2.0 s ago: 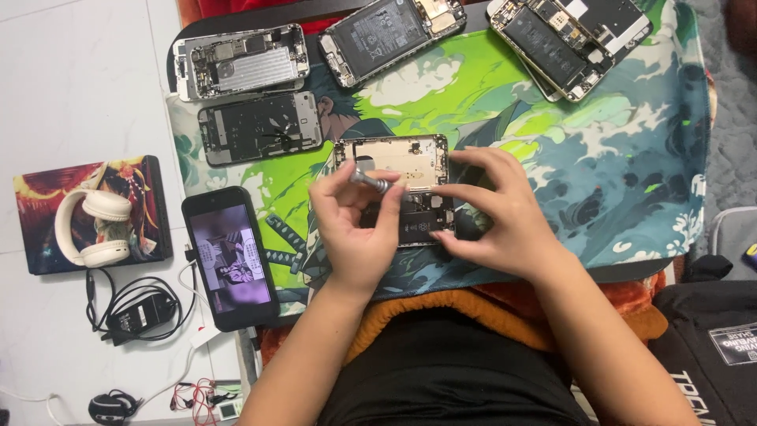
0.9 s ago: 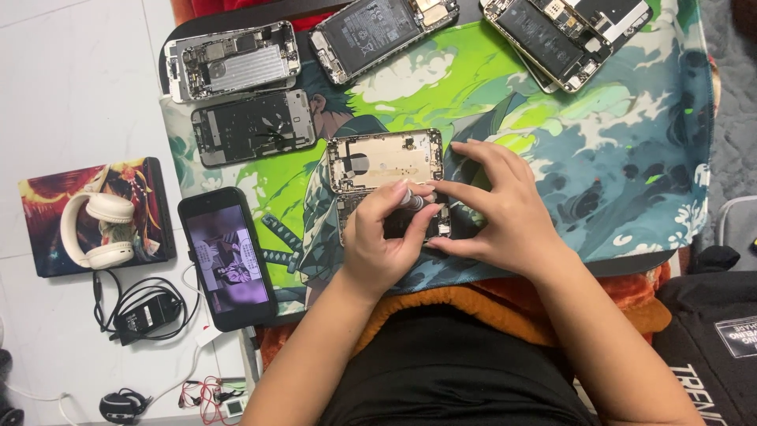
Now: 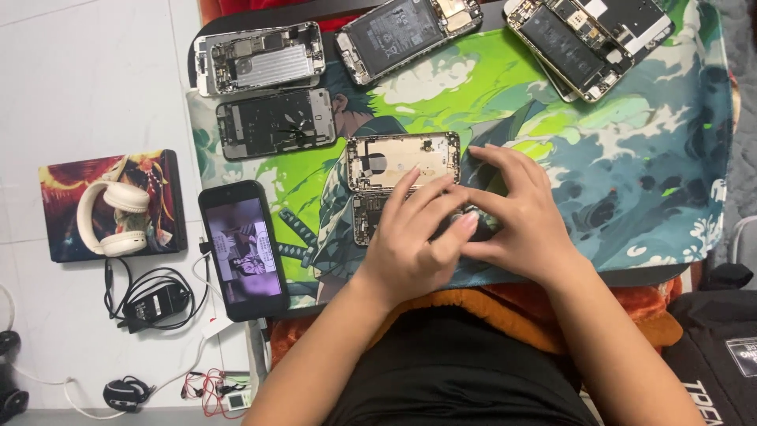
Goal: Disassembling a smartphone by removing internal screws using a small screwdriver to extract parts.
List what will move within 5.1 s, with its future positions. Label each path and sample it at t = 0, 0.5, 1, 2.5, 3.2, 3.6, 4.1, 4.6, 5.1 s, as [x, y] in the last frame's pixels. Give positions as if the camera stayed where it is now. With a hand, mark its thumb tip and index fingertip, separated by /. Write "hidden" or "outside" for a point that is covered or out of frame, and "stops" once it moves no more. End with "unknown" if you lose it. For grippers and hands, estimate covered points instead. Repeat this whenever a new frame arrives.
small silver screwdriver: hidden hidden [461, 214] hidden hidden [448, 209] [389, 159] [394, 156] [399, 170]
left hand: [477, 227]/[481, 217] [470, 222]/[474, 212] [484, 225]/[480, 209] [470, 213]/[474, 204] [467, 217]/[471, 206] [461, 214]/[452, 195] [404, 165]/[360, 140] [410, 165]/[373, 136] [418, 177]/[361, 146]
right hand: [452, 238]/[454, 191] [454, 239]/[451, 188] [454, 239]/[454, 188] [451, 236]/[453, 191] [448, 236]/[450, 185] [448, 238]/[451, 185] [443, 240]/[447, 184] [443, 240]/[447, 184] [450, 202]/[455, 178]

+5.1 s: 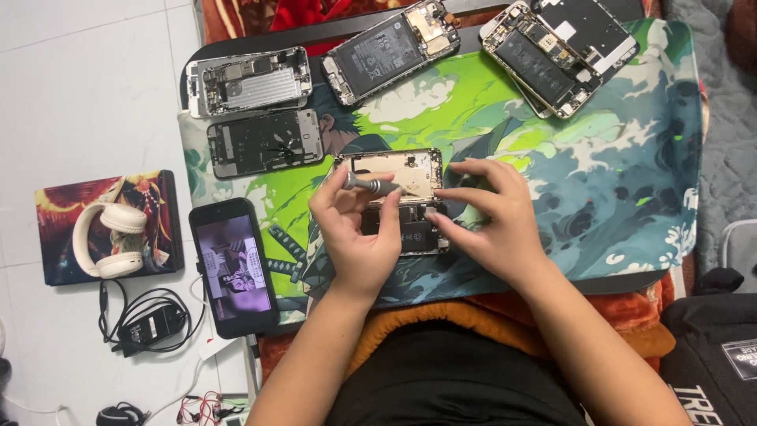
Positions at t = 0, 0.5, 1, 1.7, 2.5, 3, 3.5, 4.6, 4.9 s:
small silver screwdriver: [378, 186] [398, 196] [395, 196] [394, 196] [395, 197] [395, 196] [399, 199] [396, 203] [409, 208]
left hand: [398, 192]/[340, 164] [418, 204]/[375, 173] [415, 204]/[370, 173] [415, 205]/[370, 174] [415, 205]/[370, 175] [415, 206]/[373, 175] [414, 206]/[377, 175] [413, 208]/[376, 179] [423, 217]/[399, 186]
right hand: [431, 214]/[434, 191] [432, 205]/[430, 202] [430, 207]/[428, 203] [431, 207]/[428, 202] [433, 209]/[432, 204] [432, 209]/[432, 205] [433, 209]/[430, 205] [433, 225]/[436, 195] [433, 248]/[435, 193]

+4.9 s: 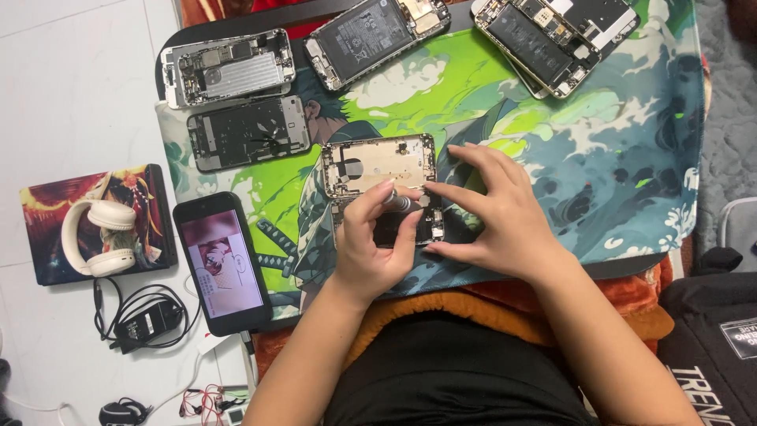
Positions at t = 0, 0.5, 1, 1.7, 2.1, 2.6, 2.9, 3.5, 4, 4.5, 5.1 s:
small silver screwdriver: [401, 204] [405, 203] [423, 210] hidden hidden hidden hidden hidden [362, 185] [356, 165] [358, 172]
left hand: [416, 212]/[389, 180] [420, 212]/[400, 181] [440, 227]/[440, 209] [449, 226]/[443, 210] [448, 218]/[439, 205] [442, 222]/[435, 209] [436, 220]/[436, 208] [435, 218]/[442, 208] [385, 191]/[330, 171] [371, 172]/[326, 147] [379, 175]/[324, 147]

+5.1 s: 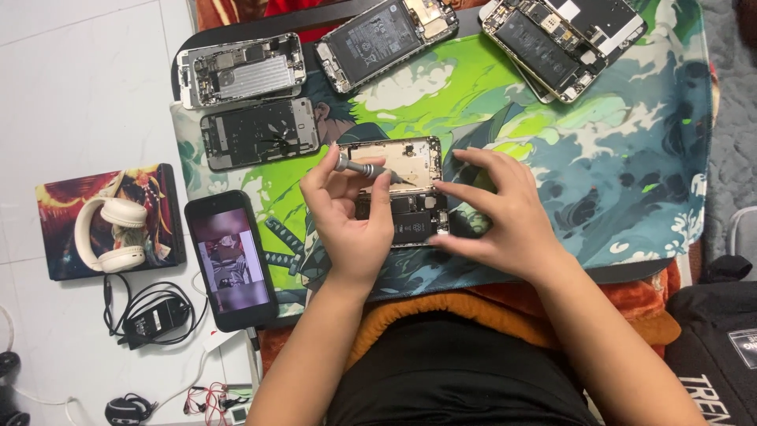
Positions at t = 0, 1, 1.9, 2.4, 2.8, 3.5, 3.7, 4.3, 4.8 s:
small silver screwdriver: [367, 170] [393, 175] [394, 178] [396, 178] [398, 207] [412, 226] [414, 227] [413, 229] [415, 233]
left hand: [387, 174]/[334, 145] [410, 184]/[367, 144] [408, 184]/[367, 148] [412, 186]/[370, 148] [414, 217]/[382, 180] [425, 234]/[405, 211] [426, 236]/[409, 213] [427, 236]/[401, 217] [429, 237]/[400, 224]
right hand: [430, 240]/[434, 185] [437, 205]/[437, 202] [434, 209]/[435, 198] [436, 208]/[436, 204] [442, 246]/[440, 187] [453, 243]/[432, 199] [453, 244]/[432, 199] [446, 250]/[433, 203] [448, 253]/[444, 235]

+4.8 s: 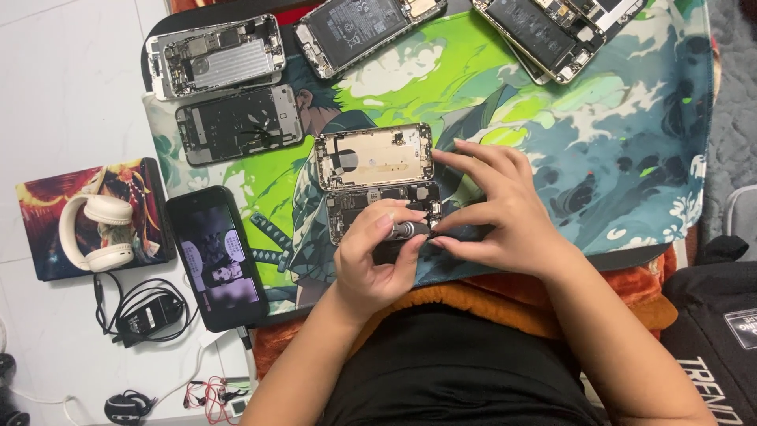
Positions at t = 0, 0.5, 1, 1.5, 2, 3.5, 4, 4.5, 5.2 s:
small silver screwdriver: [406, 230] [409, 228] [408, 224] [330, 184] [339, 184] [342, 185] [370, 193] hidden hidden
left hand: [422, 232]/[389, 222] [423, 232]/[392, 221] [425, 230]/[391, 217] [352, 194]/[302, 169] [358, 192]/[315, 171] [360, 192]/[320, 173] [385, 198]/[363, 182] [385, 192]/[374, 186] [377, 197]/[370, 182]
right hand: [442, 246]/[438, 228] [445, 244]/[438, 229] [443, 243]/[438, 227] [431, 242]/[425, 183] stops

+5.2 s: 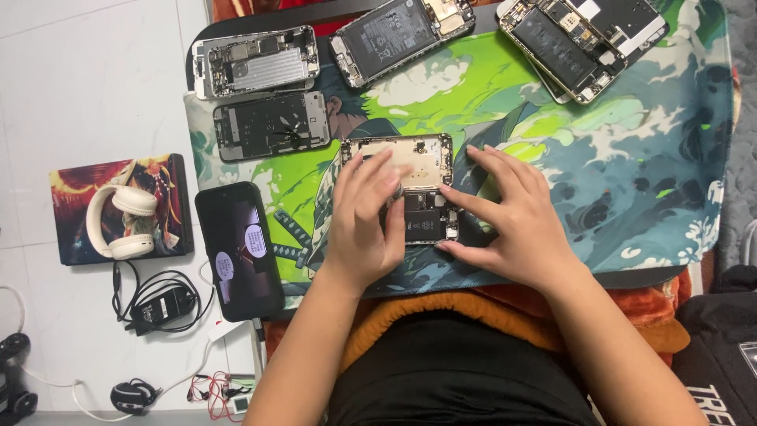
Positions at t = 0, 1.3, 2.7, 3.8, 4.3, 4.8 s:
small silver screwdriver: hidden hidden [361, 185] [386, 187] stops
left hand: [399, 197]/[398, 180] [405, 192]/[400, 178] [380, 195]/[346, 169] [409, 196]/[354, 170] [414, 199]/[364, 171] [412, 199]/[368, 169]
right hand: [444, 243]/[443, 189] [445, 243]/[441, 189] [440, 245]/[439, 190] [426, 212]/[435, 193] [431, 202]/[431, 198] [428, 206]/[426, 197]

